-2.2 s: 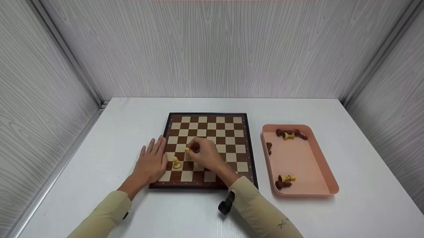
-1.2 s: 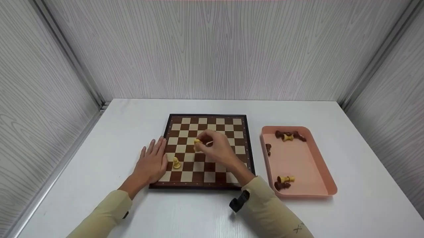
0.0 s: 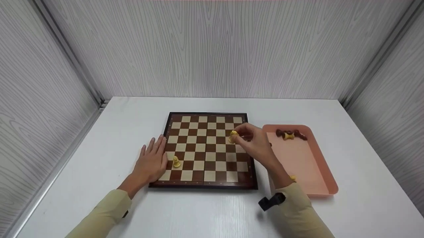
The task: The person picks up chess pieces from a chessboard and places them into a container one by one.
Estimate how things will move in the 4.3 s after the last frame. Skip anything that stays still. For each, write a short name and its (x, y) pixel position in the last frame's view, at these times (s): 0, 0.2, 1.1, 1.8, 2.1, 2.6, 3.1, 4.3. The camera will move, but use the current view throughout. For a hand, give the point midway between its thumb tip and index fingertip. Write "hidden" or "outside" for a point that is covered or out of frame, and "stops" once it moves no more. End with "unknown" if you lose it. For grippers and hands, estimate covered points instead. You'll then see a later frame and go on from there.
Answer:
cream chess pawn: (233, 137) (240, 135) (264, 129) (280, 133) (282, 134) (276, 153) stops
right hand: (230, 131) (236, 129) (266, 124) (277, 126) (280, 127) (284, 127) (279, 126) (244, 132)

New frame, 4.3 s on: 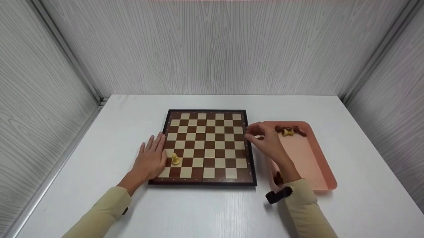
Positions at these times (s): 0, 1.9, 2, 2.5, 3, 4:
right hand: (243, 129) (180, 148) (178, 149) (172, 153) stops

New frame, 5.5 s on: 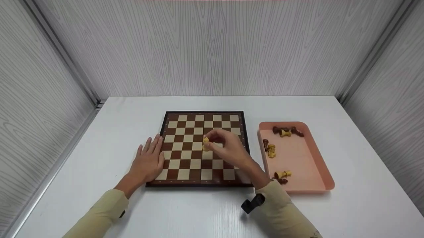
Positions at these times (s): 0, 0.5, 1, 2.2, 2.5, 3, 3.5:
cream chess pawn: (206, 145) (220, 138) (234, 134) (277, 126) (281, 127) (286, 130) (283, 141)
right hand: (202, 139) (217, 132) (231, 128) (275, 119) (279, 121) (284, 123) (288, 123)

